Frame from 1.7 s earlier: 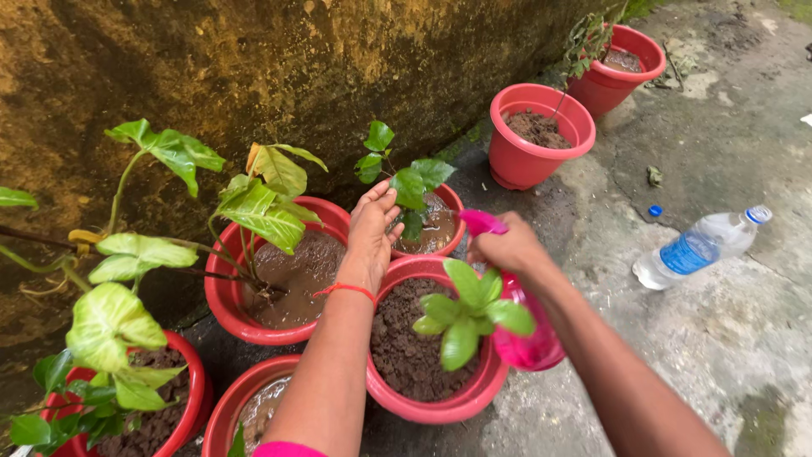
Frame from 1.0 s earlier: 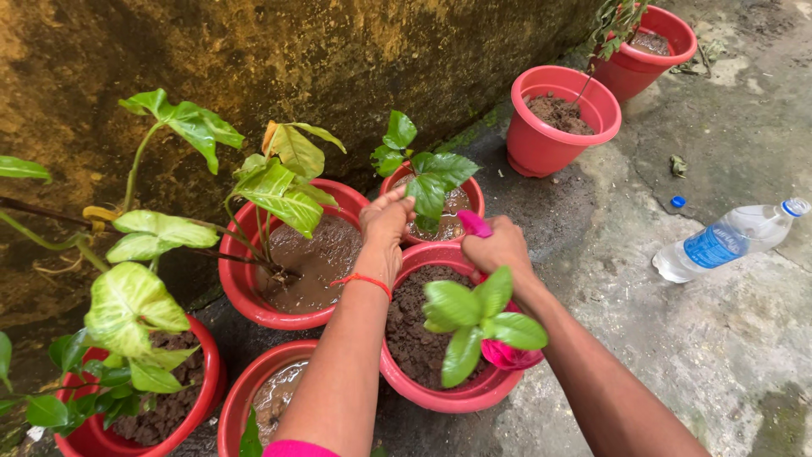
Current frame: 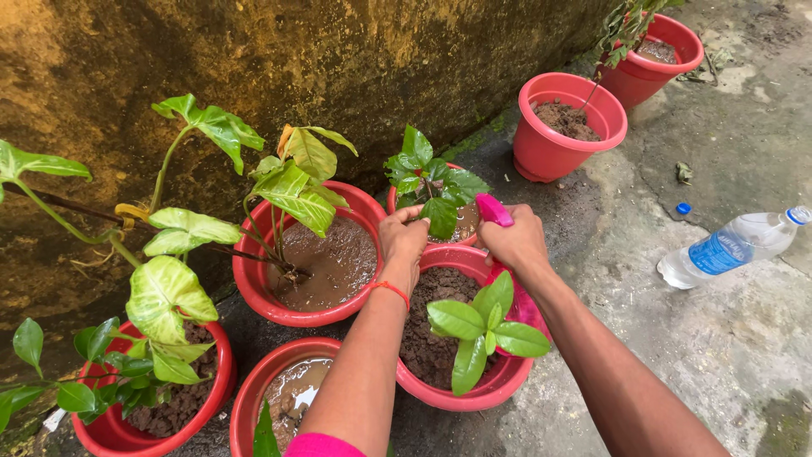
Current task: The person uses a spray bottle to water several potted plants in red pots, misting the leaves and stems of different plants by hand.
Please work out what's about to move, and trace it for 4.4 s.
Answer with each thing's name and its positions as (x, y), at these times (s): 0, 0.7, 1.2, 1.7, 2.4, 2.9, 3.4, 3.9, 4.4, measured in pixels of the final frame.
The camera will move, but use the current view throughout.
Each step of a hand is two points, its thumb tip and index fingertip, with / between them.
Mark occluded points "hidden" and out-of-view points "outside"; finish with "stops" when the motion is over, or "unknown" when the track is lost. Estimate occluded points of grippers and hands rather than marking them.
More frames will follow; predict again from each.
pink spray bottle: (518, 298) (513, 271) (505, 273) (523, 308) (522, 309) (519, 292) (508, 283) (524, 295) (529, 327)
left hand: (427, 219)/(427, 207) (442, 229)/(441, 216) (446, 232)/(443, 216) (438, 222)/(432, 211) (455, 232)/(448, 220) (468, 237)/(467, 225) (469, 240)/(476, 232) (462, 228)/(455, 217) (445, 221)/(439, 214)
right hand: (489, 228)/(482, 231) (480, 206)/(492, 197) (467, 210)/(466, 215) (472, 244)/(476, 243) (464, 246)/(471, 257) (464, 238)/(477, 241) (461, 222)/(460, 228) (485, 229)/(492, 227) (490, 254)/(487, 255)

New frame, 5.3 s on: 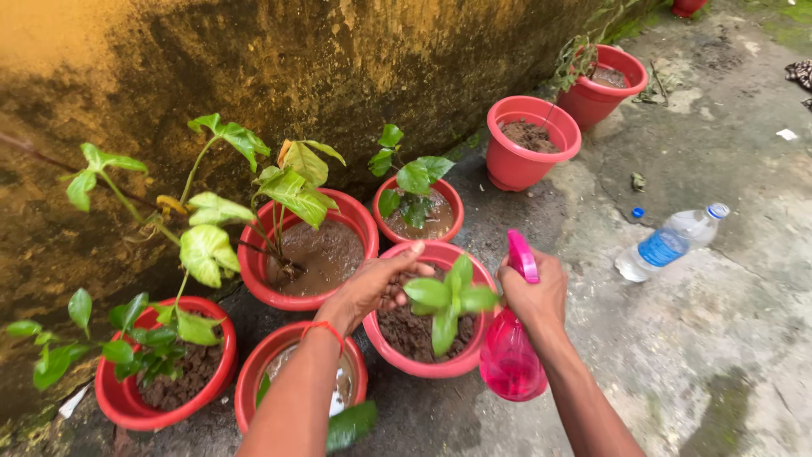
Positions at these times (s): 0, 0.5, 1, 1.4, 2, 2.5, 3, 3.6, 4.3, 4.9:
pink spray bottle: (513, 335) (477, 422) (479, 445) (478, 450) (477, 434) (475, 456) (488, 433) (512, 420) (502, 436) (493, 446)
left hand: (415, 246)/(428, 275) (420, 259)/(423, 261) (436, 253)/(441, 272) (434, 247)/(442, 264) (436, 249)/(444, 267) (434, 249)/(439, 270) (434, 250)/(439, 272) (434, 254)/(442, 269) (423, 239)/(435, 252) (421, 236)/(436, 251)
right hand: (507, 266)/(502, 268) (471, 352)/(471, 345) (463, 365)/(461, 362) (465, 369)/(463, 370) (458, 349)/(455, 354) (460, 374)/(457, 376) (484, 351)/(479, 352) (489, 333)/(487, 340) (485, 355)/(480, 360) (481, 368)/(475, 369)

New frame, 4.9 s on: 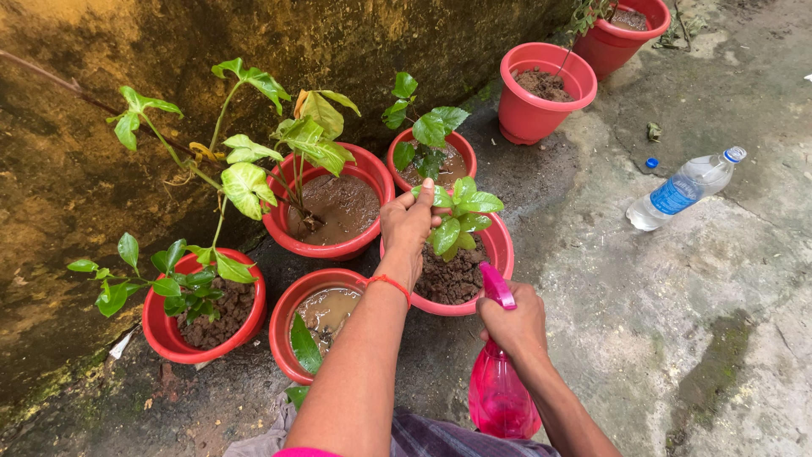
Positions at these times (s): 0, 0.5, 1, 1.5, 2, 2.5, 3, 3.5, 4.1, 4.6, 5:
pink spray bottle: (497, 368) (495, 364) (478, 365) (468, 369) (473, 362) (498, 357) (495, 354) (491, 379) (505, 366) (498, 374) (485, 374)
left hand: (430, 180)/(445, 195) (430, 180)/(444, 193) (426, 171)/(442, 194) (405, 209)/(419, 224) (416, 204)/(430, 221) (415, 200)/(431, 217) (420, 196)/(437, 212) (407, 194)/(427, 216) (410, 196)/(434, 225) (401, 198)/(427, 225) (397, 201)/(420, 231)
right hand: (487, 301)/(481, 303) (479, 299)/(474, 302) (458, 296)/(456, 301) (450, 298)/(447, 305) (454, 288)/(451, 296) (487, 286)/(483, 291) (487, 286)/(482, 290) (470, 315)/(469, 320) (496, 296)/(492, 301) (486, 307)/(487, 319) (466, 309)/(465, 318)

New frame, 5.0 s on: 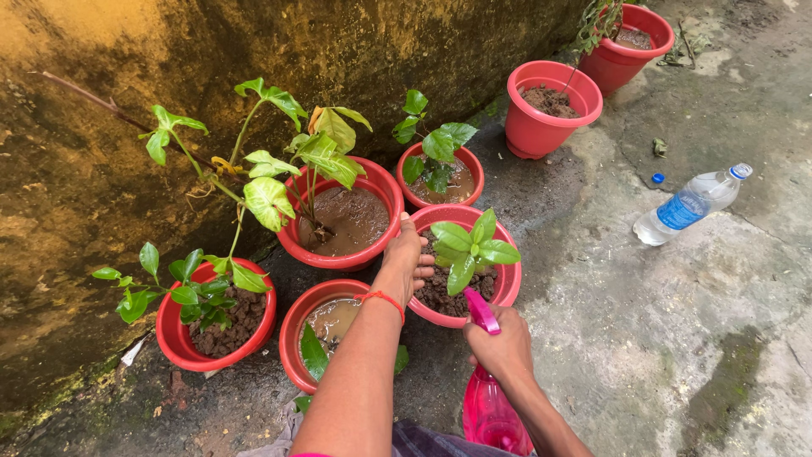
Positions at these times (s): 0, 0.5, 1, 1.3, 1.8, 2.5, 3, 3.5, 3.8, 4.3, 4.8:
pink spray bottle: (490, 386) (482, 381) (489, 397) (502, 395) (494, 376) (487, 370) (490, 367) (496, 368) (497, 366) (519, 372) (528, 361)
left hand: (404, 213)/(427, 243) (407, 215)/(430, 241) (417, 215)/(441, 241) (420, 215)/(442, 241) (421, 215)/(443, 240) (417, 213)/(441, 234) (430, 202)/(449, 230) (433, 203)/(449, 232) (439, 205)/(452, 234) (444, 205)/(450, 229) (447, 212)/(448, 225)
right hand: (471, 321)/(470, 330) (460, 311)/(459, 321) (465, 337)/(462, 341) (483, 331)/(482, 339) (474, 306)/(471, 311) (466, 299)/(465, 304) (473, 294)/(471, 298) (486, 295)/(481, 297) (485, 294)/(482, 298) (514, 302)/(508, 304) (514, 291)/(508, 295)

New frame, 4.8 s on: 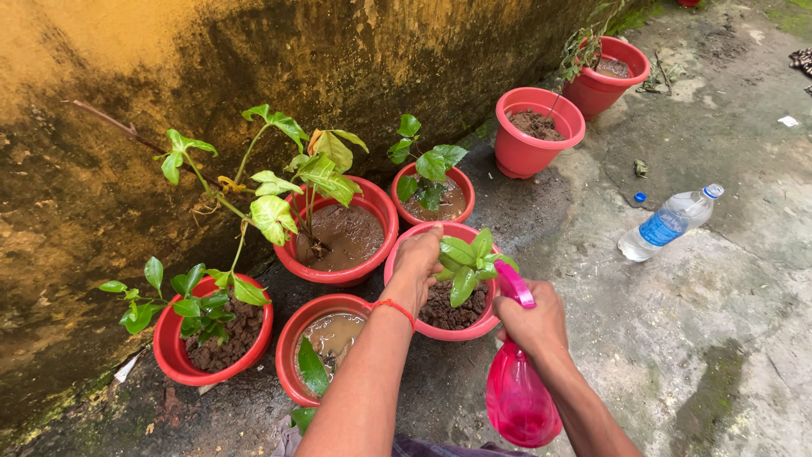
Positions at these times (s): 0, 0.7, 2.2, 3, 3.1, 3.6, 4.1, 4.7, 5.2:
pink spray bottle: (518, 368) (500, 384) (366, 353) (354, 354) (357, 359) (355, 322) (363, 326) (344, 334) (322, 338)
left hand: (438, 226)/(439, 238) (417, 213)/(433, 234) (236, 216)/(280, 217) (228, 216)/(280, 210) (230, 213)/(282, 216) (282, 209)/(274, 210) (288, 192)/(259, 176) (248, 184)/(243, 186) (154, 172)/(156, 165)
right hand: (503, 301)/(497, 304) (479, 323)/(478, 325) (322, 283)/(321, 286) (306, 284)/(310, 286) (305, 285)/(311, 287) (325, 247)/(329, 245) (327, 250)/(331, 251) (304, 263)/(306, 268) (282, 268)/(284, 270)

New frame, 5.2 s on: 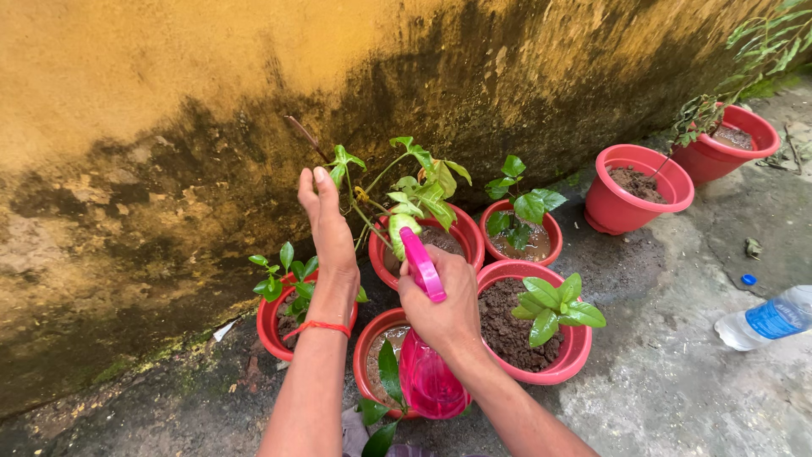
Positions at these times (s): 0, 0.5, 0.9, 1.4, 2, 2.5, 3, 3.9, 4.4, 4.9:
pink spray bottle: (430, 345) (419, 341) (419, 345) (442, 337) (456, 340) (452, 338) (442, 348) (445, 349) (441, 347) (461, 346)
left hand: (318, 179)/(311, 171) (337, 190)/(342, 176) (340, 189)/(347, 179) (428, 173)/(419, 163) (433, 161)/(399, 165) (399, 183)/(400, 168) (390, 226)/(396, 216) (384, 231)/(396, 219) (384, 225)/(389, 215) (449, 221)/(446, 211)
right hand: (408, 277)/(408, 278) (399, 272)/(399, 274) (398, 271)/(397, 278) (439, 262)/(437, 261) (448, 267)/(449, 268) (444, 267)/(444, 266) (419, 271)/(418, 274) (426, 268)/(425, 275) (421, 268)/(419, 275) (453, 257)/(460, 272)

